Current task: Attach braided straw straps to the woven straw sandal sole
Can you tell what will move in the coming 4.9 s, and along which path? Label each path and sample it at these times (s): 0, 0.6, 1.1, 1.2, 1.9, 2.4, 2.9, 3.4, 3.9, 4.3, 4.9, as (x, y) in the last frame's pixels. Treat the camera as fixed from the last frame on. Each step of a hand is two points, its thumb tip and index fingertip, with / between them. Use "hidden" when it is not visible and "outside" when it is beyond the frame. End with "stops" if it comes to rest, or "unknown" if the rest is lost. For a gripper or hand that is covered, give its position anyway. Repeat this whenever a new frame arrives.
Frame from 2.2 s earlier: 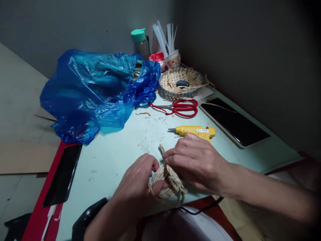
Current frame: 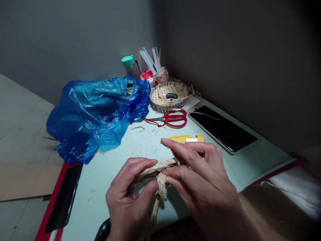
woven straw sandal sole with braided straps: (160, 170) (152, 174) (148, 167) (151, 168) (145, 166) (143, 164) (140, 165) (145, 162) (149, 163) (146, 163) (143, 161)
left hand: (155, 176)/(157, 166) (151, 169)/(154, 165) (146, 154)/(145, 153) (148, 154)/(145, 154) (148, 154)/(145, 151) (147, 152)/(144, 149) (146, 155)/(145, 152) (142, 161)/(141, 155) (146, 159)/(152, 152) (144, 153)/(150, 154) (145, 157)/(146, 145)
right hand: (171, 169)/(166, 175) (168, 167)/(165, 174) (154, 152)/(152, 152) (156, 135)/(148, 129) (139, 150)/(147, 159) (144, 155)/(148, 167) (149, 172)/(145, 184) (152, 160)/(146, 151) (153, 158)/(152, 158) (150, 152)/(151, 155) (153, 160)/(150, 164)

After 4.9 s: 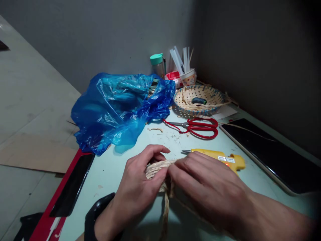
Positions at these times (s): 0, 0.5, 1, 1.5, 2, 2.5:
woven straw sandal sole with braided straps: (162, 171) (164, 176) (168, 171) (170, 169) (165, 166) (159, 178)
left hand: (165, 166)/(169, 153) (172, 175)/(179, 170) (169, 170)/(172, 155) (162, 172)/(173, 173) (149, 164)/(157, 169) (148, 169)/(157, 178)
right hand: (177, 174)/(170, 178) (183, 186)/(169, 183) (185, 178)/(170, 175) (194, 206)/(167, 185) (208, 138)/(197, 125) (164, 167)/(176, 181)

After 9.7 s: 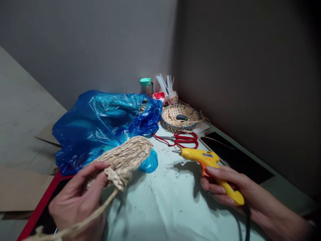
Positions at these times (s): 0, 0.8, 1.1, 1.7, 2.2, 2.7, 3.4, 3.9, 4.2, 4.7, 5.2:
woven straw sandal sole with braided straps: (142, 171) (161, 180) (163, 180) (164, 183) (166, 190) (163, 187) (166, 194) (169, 195) (171, 197) (170, 195) (168, 192)
yellow hot glue gun: (210, 163) (203, 164) stops
right hand: (204, 167)/(205, 181) (185, 210)/(169, 203) (177, 217)/(177, 217) (197, 198)/(170, 193) (182, 189)/(170, 186) (185, 191)/(174, 189) (182, 187)/(173, 188) (184, 192)/(172, 188) (183, 192)/(173, 189) (181, 187)/(172, 186) (174, 186)/(171, 184)

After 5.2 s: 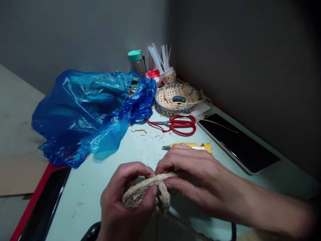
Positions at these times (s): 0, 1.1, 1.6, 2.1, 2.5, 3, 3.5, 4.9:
woven straw sandal sole with braided straps: (154, 187) (155, 186) (152, 187) (167, 177) (162, 178) (157, 183) (156, 188) (158, 190)
left hand: (153, 178)/(150, 174) (156, 183)/(157, 183) (153, 178)/(156, 182) (153, 171)/(147, 170) (155, 170)/(145, 171) (156, 177)/(149, 179) (158, 182)/(156, 180) (163, 190)/(158, 184)
right hand: (162, 180)/(159, 178) (164, 183)/(162, 185) (160, 197)/(156, 185) (191, 151)/(189, 168) (177, 163)/(185, 172) (164, 172)/(161, 177) unknown

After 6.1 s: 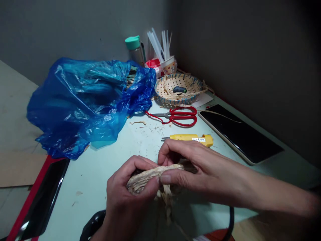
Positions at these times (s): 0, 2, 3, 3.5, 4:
left hand: (157, 173)/(156, 175) (149, 157)/(151, 149) (155, 160)/(154, 154) (155, 164)/(155, 152) (151, 173)/(149, 168)
right hand: (160, 176)/(165, 170) (181, 173)/(161, 167) (166, 166)/(161, 174) (164, 169)/(162, 180) (170, 182)/(166, 190)

